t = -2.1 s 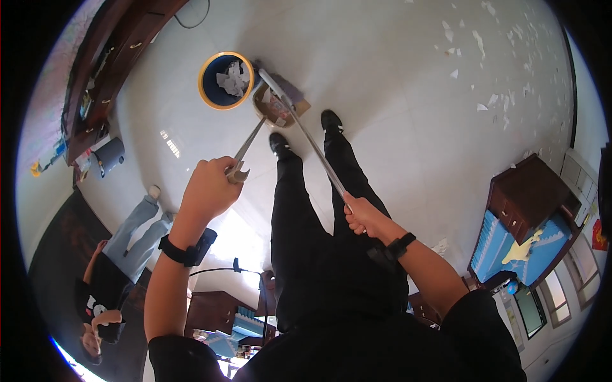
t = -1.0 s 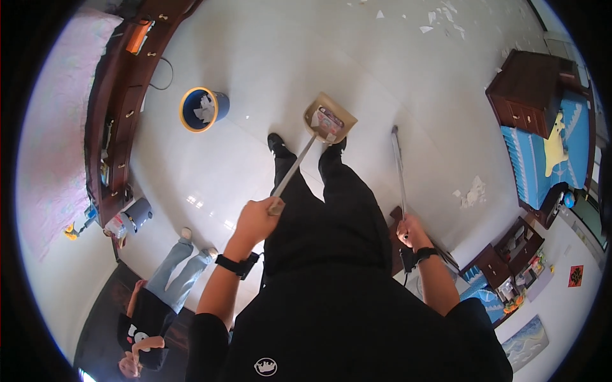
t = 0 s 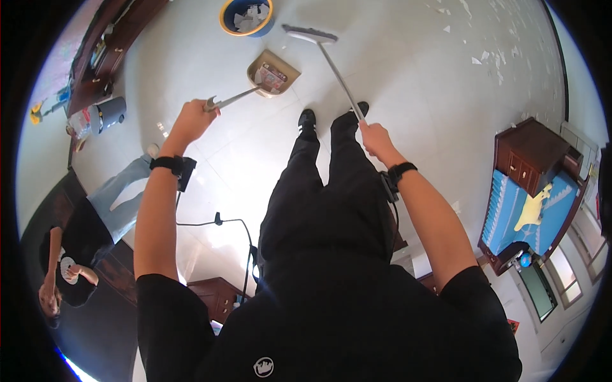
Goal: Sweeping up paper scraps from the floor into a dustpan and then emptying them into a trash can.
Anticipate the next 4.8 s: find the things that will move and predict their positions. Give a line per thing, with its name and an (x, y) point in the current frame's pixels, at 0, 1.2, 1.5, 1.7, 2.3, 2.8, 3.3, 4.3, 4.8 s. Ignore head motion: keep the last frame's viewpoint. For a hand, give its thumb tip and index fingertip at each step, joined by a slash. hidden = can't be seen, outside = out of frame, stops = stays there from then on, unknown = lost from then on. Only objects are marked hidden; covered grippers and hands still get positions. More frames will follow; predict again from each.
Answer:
tan long-handled dustpan: (272, 75) (248, 78) (244, 79) (241, 83) (244, 85) (233, 89) (235, 92) (224, 98) (224, 103)
gray broom with metal handle: (318, 43) (277, 45) (263, 68) (252, 68) (264, 54) (245, 82) (258, 67) (241, 72) (245, 75)
left hand: (215, 110)/(214, 112) (204, 112)/(202, 115) (207, 102)/(204, 105) (204, 110)/(202, 113) (192, 129)/(194, 133) (195, 119)/(194, 122) (190, 122)/(190, 126) (184, 115)/(182, 121) (190, 122)/(188, 126)
right hand: (362, 120)/(364, 139) (320, 107)/(325, 126) (326, 114)/(334, 130) (345, 138)/(354, 155) (311, 114)/(317, 129) (314, 135)/(323, 150) (307, 129)/(313, 144) (319, 134)/(328, 150) (316, 142)/(324, 157)

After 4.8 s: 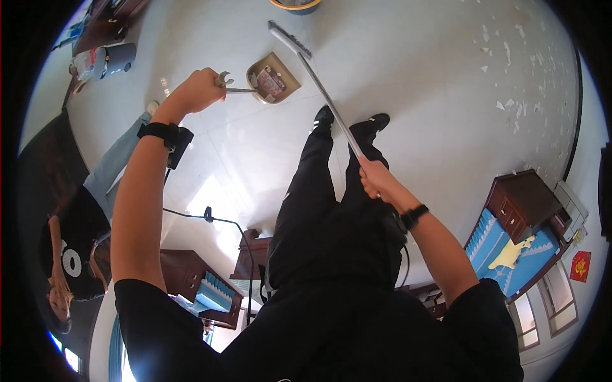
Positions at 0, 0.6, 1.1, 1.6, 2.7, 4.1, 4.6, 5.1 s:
tan long-handled dustpan: (272, 80) (286, 82) (455, 100) (523, 218) (492, 284) (486, 289) (479, 287) (482, 291)
gray broom with metal handle: (299, 54) (348, 70) (474, 180) (462, 249) (466, 288) (460, 294) (457, 292) (454, 300)
left hand: (222, 92)/(217, 96) (211, 128)/(208, 130) (367, 142)/(365, 141) (521, 222)/(517, 218) (510, 285)/(509, 284) (502, 287)/(502, 285) (499, 287)/(499, 286) (499, 291)/(499, 289)
right hand: (359, 153)/(364, 173) (406, 195)/(408, 214) (429, 236)/(423, 246) (429, 270)/(425, 275) (456, 294)/(455, 296) (459, 302)/(462, 304) stops

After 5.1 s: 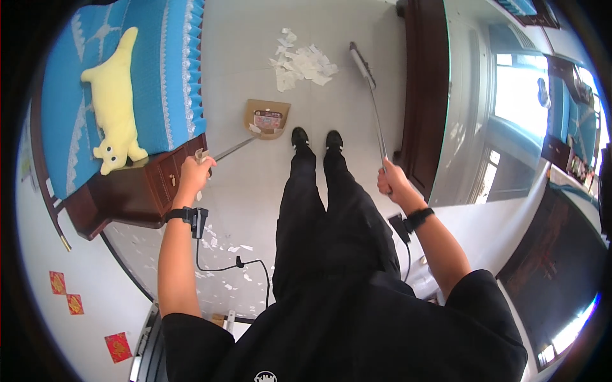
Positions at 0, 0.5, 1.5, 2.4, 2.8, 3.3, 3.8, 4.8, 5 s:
tan long-handled dustpan: (266, 119) (235, 115) (224, 140) (216, 159) (215, 170) (211, 177) (212, 197) (215, 195) (217, 192)
gray broom with metal handle: (368, 78) (313, 61) (252, 104) (244, 114) (236, 156) (217, 137) (193, 143) (245, 127) (244, 153)
pile of white paper scraps: (302, 64) (302, 64) (230, 127) (239, 139) (229, 152) (213, 170) (213, 193) (219, 189) (222, 187)
left hand: (209, 160)/(212, 164) (198, 149)/(196, 153) (202, 169)/(200, 167) (208, 203)/(207, 200) (211, 213)/(213, 213) (213, 222)/(215, 222) (216, 249)/(219, 253) (212, 240)/(213, 243) (213, 239)/(214, 242)
right hand: (383, 157)/(382, 171) (324, 128)/(321, 141) (331, 154)/(342, 169) (329, 140)/(340, 135) (304, 188)/(315, 197) (301, 169)/(313, 184) (258, 145)/(273, 140) (309, 178)/(323, 185) (305, 193)/(312, 205)

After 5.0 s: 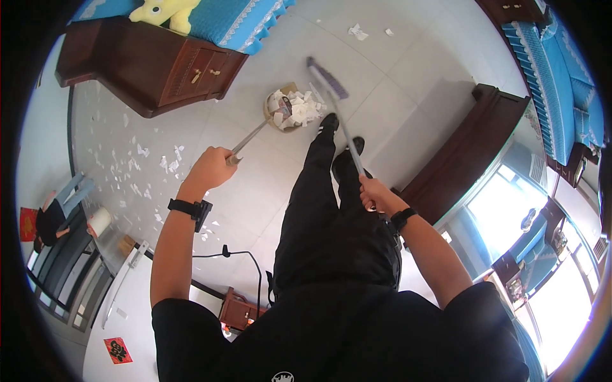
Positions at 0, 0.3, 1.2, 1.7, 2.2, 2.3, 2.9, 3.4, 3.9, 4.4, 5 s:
tan long-handled dustpan: (286, 109) (289, 109) (280, 115) (284, 115) (285, 111) (286, 109) (267, 136) (271, 258) (295, 326) (318, 347) (318, 355)
gray broom with metal handle: (330, 94) (309, 98) (300, 93) (297, 114) (349, 72) (361, 68) (372, 125) (384, 173) (365, 250) (346, 281) (317, 294)
pile of white paper scraps: (297, 108) (295, 109) (288, 114) (296, 116) (292, 110) (293, 107) (270, 132) (270, 255) (293, 326) (316, 348) (316, 355)
left hand: (237, 160)/(231, 163) (239, 163)/(234, 165) (237, 172)/(234, 168) (240, 168)/(235, 168) (225, 187)/(223, 190) (221, 198)/(223, 202) (269, 253)/(274, 251) (333, 316)/(335, 314) (354, 337)/(354, 336) (358, 345)/(357, 344) (340, 354)/(339, 353)
right hand: (362, 174)/(365, 190) (371, 188)/(375, 204) (381, 186)/(388, 204) (359, 190)/(365, 205) (403, 166)/(407, 186) (408, 164)/(412, 183) (414, 179)/(418, 190) (433, 203)/(440, 212) (407, 253)/(411, 262) (350, 285)/(353, 290) (310, 307)/(309, 305)

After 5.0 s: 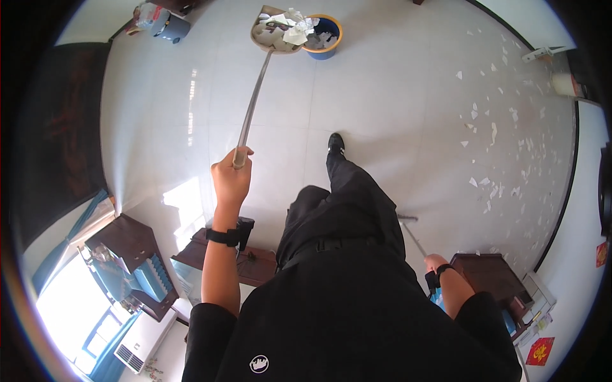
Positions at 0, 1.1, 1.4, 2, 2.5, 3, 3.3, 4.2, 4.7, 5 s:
tan long-handled dustpan: (277, 32) outside outside outside outside outside outside outside (318, 2) outside
gray broom with metal handle: (404, 224) (398, 195) (398, 199) (398, 192) stops
pile of white paper scraps: (288, 28) (302, 1) (312, 6) (318, 7) (324, 10) (319, 9) (307, 2) outside (323, 11) (318, 1)
left hand: (246, 158)/(250, 155) (274, 73)/(271, 73) (291, 90)/(288, 89) (306, 81)/(303, 80) (298, 80)/(296, 80) (297, 86)/(296, 85) (296, 75)/(295, 74) (301, 73)/(300, 73) (311, 81)/(309, 81) (311, 88)/(310, 90)
right hand: (429, 269)/(430, 267) (395, 250)/(395, 251) (391, 243)/(391, 246) (395, 238)/(397, 241) (397, 236)/(398, 241) (395, 237)/(396, 240) (393, 239)/(393, 241) (390, 237)/(391, 240) stops

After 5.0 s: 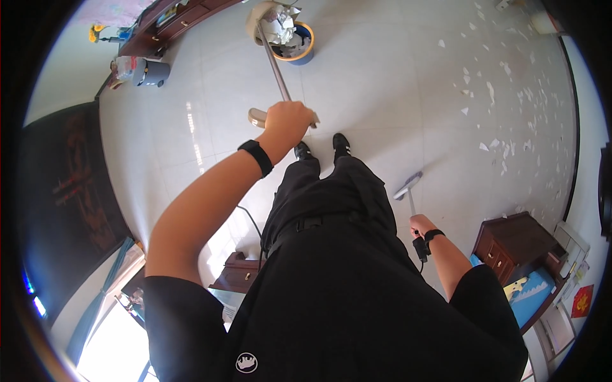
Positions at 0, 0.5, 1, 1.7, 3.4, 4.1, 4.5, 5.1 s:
tan long-handled dustpan: (268, 23) (273, 26) (281, 32) (279, 13) (278, 6) (271, 12) (269, 27) (273, 29)
pile of white paper scraps: (280, 26) (290, 39) (301, 40) stops
left hand: (297, 121)/(297, 122) (301, 120)/(304, 120) (303, 127)/(306, 127) (316, 115)/(318, 114) (295, 137)/(297, 135) (293, 140)/(294, 134) (301, 151)/(300, 148) (288, 157)/(286, 156)
right hand: (410, 229)/(411, 232) (410, 226)/(414, 230) (409, 225)/(414, 228) (411, 227)/(415, 231) (404, 220)/(407, 223) (404, 219)/(406, 223) (402, 210)/(405, 215) (399, 214)/(402, 219)

